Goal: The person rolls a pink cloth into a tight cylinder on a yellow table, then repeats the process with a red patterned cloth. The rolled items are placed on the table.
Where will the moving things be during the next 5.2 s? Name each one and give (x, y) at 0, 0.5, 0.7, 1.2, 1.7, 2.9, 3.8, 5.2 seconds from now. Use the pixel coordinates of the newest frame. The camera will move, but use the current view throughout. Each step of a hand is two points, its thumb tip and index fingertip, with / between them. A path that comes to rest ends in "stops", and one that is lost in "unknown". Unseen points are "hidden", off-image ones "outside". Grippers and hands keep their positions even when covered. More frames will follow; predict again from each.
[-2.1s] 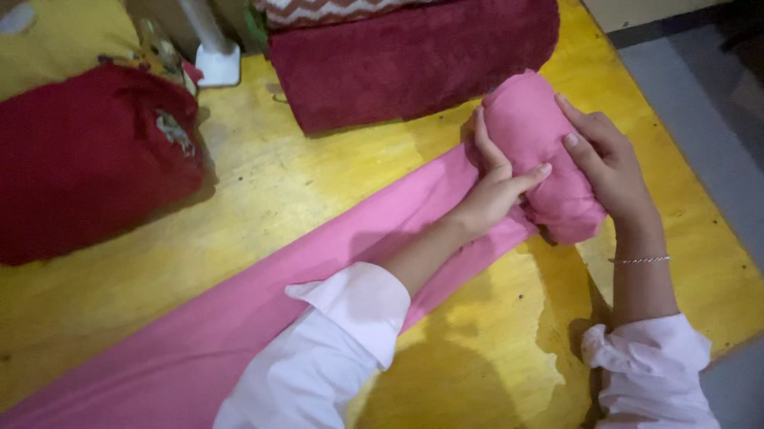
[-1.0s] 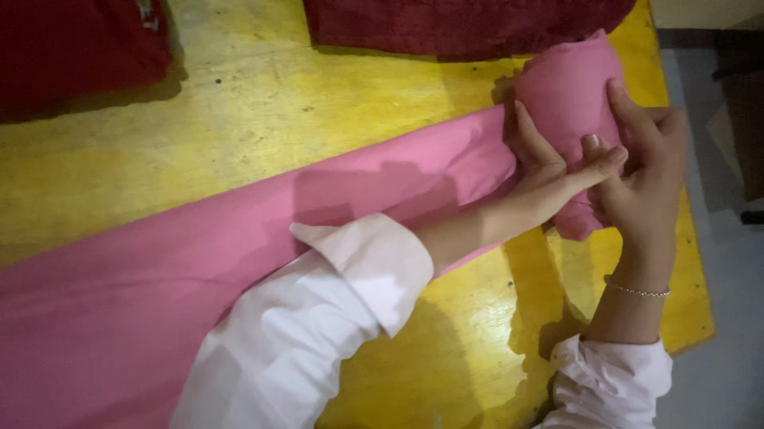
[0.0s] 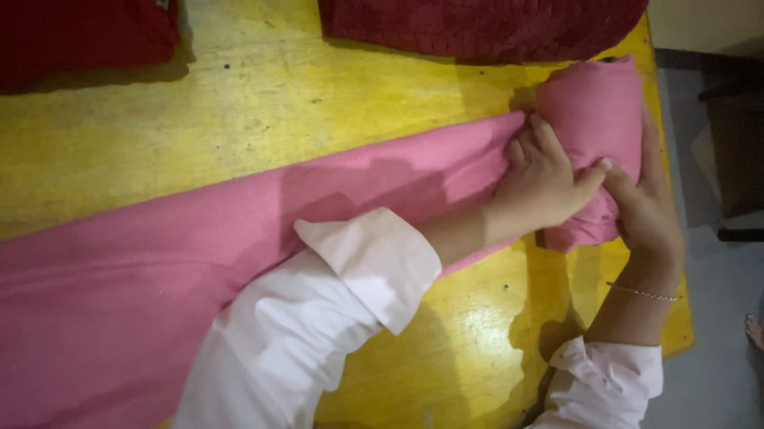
pink cloth: (587, 137) (553, 140) (550, 135) (558, 149) (562, 148) (532, 137) (555, 126) (565, 146)
left hand: (604, 169)/(533, 117) (587, 152)/(521, 140) (583, 147)/(514, 137) (576, 134)/(519, 123) (561, 193)/(501, 126) (564, 163)/(481, 153) (588, 164)/(514, 136) (563, 194)/(516, 122)
right hand: (598, 165)/(633, 105) (532, 188)/(612, 114) (534, 188)/(610, 112) (581, 173)/(613, 113) (574, 180)/(610, 118) (501, 202)/(603, 125) (558, 185)/(599, 137) (551, 191)/(627, 104)

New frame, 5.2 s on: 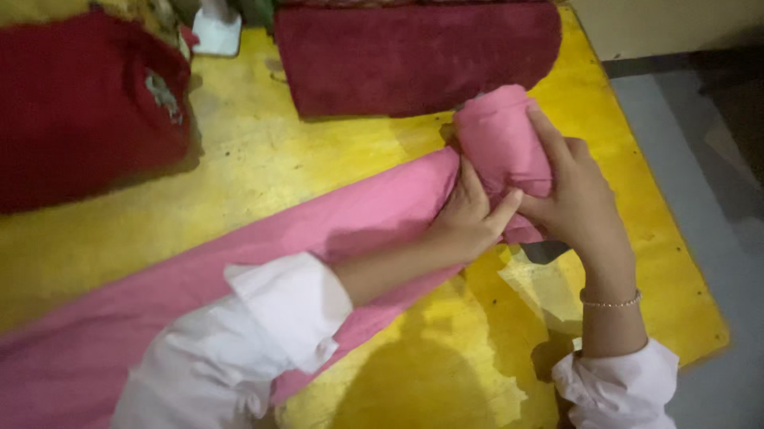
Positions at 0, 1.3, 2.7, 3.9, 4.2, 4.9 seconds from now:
pink cloth: (504, 155) (474, 159) (462, 174) (436, 178) (439, 169) (428, 160)
left hand: (519, 195)/(463, 146) (478, 173)/(454, 140) (426, 246)/(441, 184) (419, 233)/(402, 173) (423, 244)/(403, 181) (419, 243)/(417, 192)
right hand: (502, 196)/(535, 110) (463, 210)/(511, 121) (457, 205)/(479, 141) (423, 224)/(476, 149) (431, 214)/(475, 142) (429, 199)/(447, 151)

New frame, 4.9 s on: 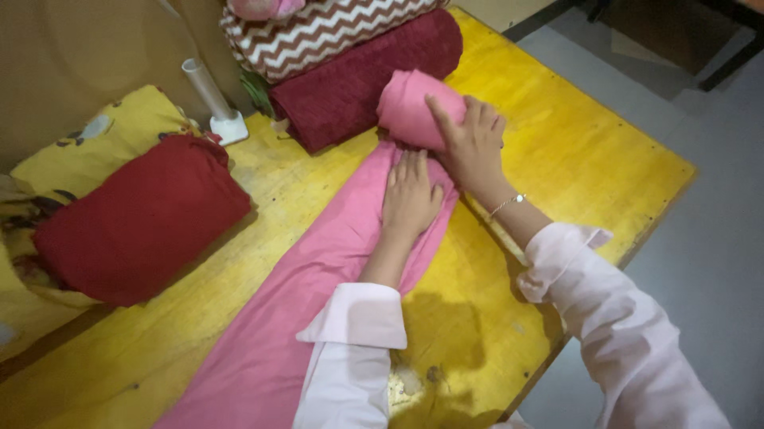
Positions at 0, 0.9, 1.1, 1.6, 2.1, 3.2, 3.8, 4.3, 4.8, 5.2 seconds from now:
pink cloth: (418, 119) (415, 125) (416, 127) (457, 105) (445, 117) (435, 133) (435, 140) (446, 148) (440, 153) (436, 155)
left hand: (439, 186)/(420, 150) (430, 164)/(400, 146) (432, 176)/(402, 150) (450, 218)/(444, 190) (432, 231)/(425, 197) (434, 227)/(422, 211) (426, 152)/(408, 129) (399, 124)/(392, 115) (385, 126)/(383, 130) (382, 118)/(385, 127)
right hand: (431, 146)/(430, 97) (428, 159)/(444, 97) (423, 162)/(442, 98) (460, 137)/(482, 78) (453, 153)/(465, 90) (439, 172)/(452, 110) (455, 164)/(447, 141) (523, 123)/(517, 123) (501, 178)/(491, 136) (470, 185)/(484, 148)

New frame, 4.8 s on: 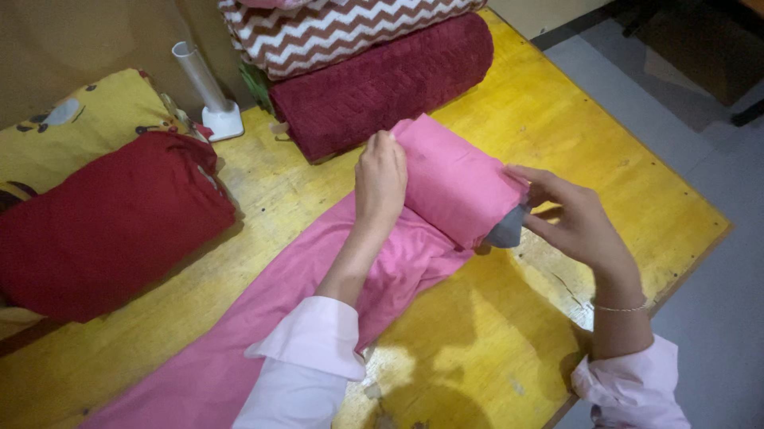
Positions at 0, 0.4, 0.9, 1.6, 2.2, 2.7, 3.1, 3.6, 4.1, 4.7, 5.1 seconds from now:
pink cloth: (451, 181) (447, 183) (447, 174) (445, 173) (451, 168) (465, 171) (475, 167) (448, 173) (428, 183) (427, 196) (440, 199)
left hand: (394, 141)/(391, 144) (391, 132)/(395, 141) (410, 133)/(390, 138) (407, 134)/(387, 138) (408, 130)/(388, 130) (429, 148)/(406, 121) (437, 155)/(420, 127) (482, 262)/(461, 219) (447, 229)/(441, 225) (411, 185)/(374, 197) (418, 192)/(389, 193)
right hand: (516, 220)/(512, 172) (480, 223)/(502, 186) (506, 196)/(510, 191) (472, 223)/(483, 210) (447, 239)/(481, 226) (477, 225)/(494, 221) (502, 192)/(557, 152) (458, 216)/(468, 132) (436, 220)/(432, 160) (438, 252)/(431, 210) (457, 194)/(443, 147)

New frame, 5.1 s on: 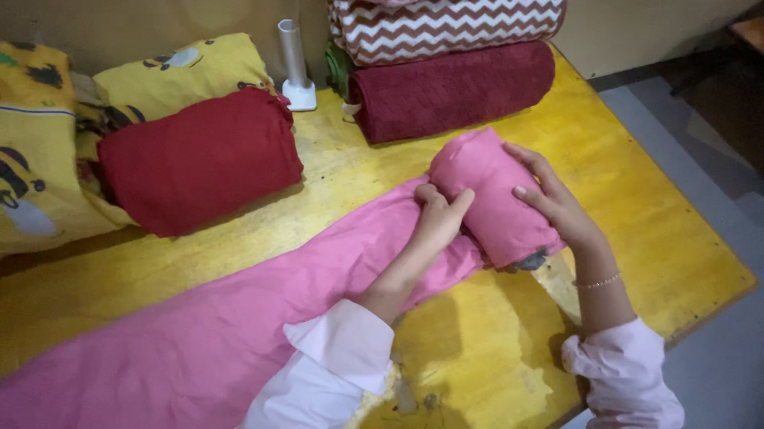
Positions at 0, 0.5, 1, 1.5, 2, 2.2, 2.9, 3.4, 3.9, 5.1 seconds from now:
pink cloth: (492, 200) (481, 200) (501, 191) (548, 197) (544, 196) (541, 194) (553, 200) (546, 202) (555, 197) (528, 203)
left hand: (469, 192)/(438, 191) (461, 187)/(440, 180) (492, 183)/(442, 174) (531, 183)/(485, 175) (556, 206)/(488, 180) (536, 196)/(487, 172) (536, 216)/(517, 164) (527, 213)/(503, 170) (554, 208)/(491, 168) (522, 219)/(471, 188)
right hand: (515, 193)/(509, 150) (484, 203)/(493, 146) (539, 173)/(516, 146) (582, 194)/(571, 148) (573, 188)/(567, 147) (563, 184)/(573, 145) (592, 179)/(581, 151) (574, 188)/(569, 164) (601, 162)/(586, 148) (545, 177)/(543, 151)

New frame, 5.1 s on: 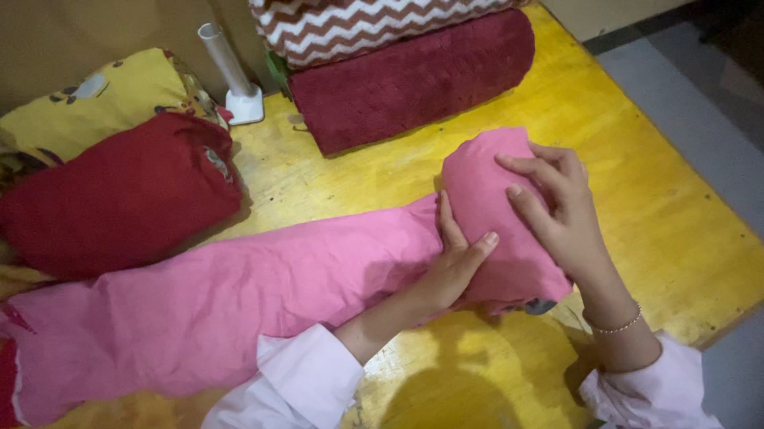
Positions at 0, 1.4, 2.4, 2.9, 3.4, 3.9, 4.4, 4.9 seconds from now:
pink cloth: (497, 220) (439, 241) (493, 237) (471, 246) (452, 247) (426, 252) (384, 270) (366, 271)
left hand: (491, 238)/(441, 199) (423, 247)/(385, 200) (481, 257)/(435, 205) (479, 282)/(408, 216) (462, 288)/(394, 218) (417, 281)/(366, 223) (361, 297)/(341, 243) (367, 292)/(307, 232)
right hand: (511, 193)/(506, 161) (460, 195)/(461, 164) (543, 202)/(542, 178) (505, 227)/(522, 180) (463, 253)/(495, 186) (465, 247)/(446, 210) (404, 295)/(394, 256) (443, 274)/(442, 234)

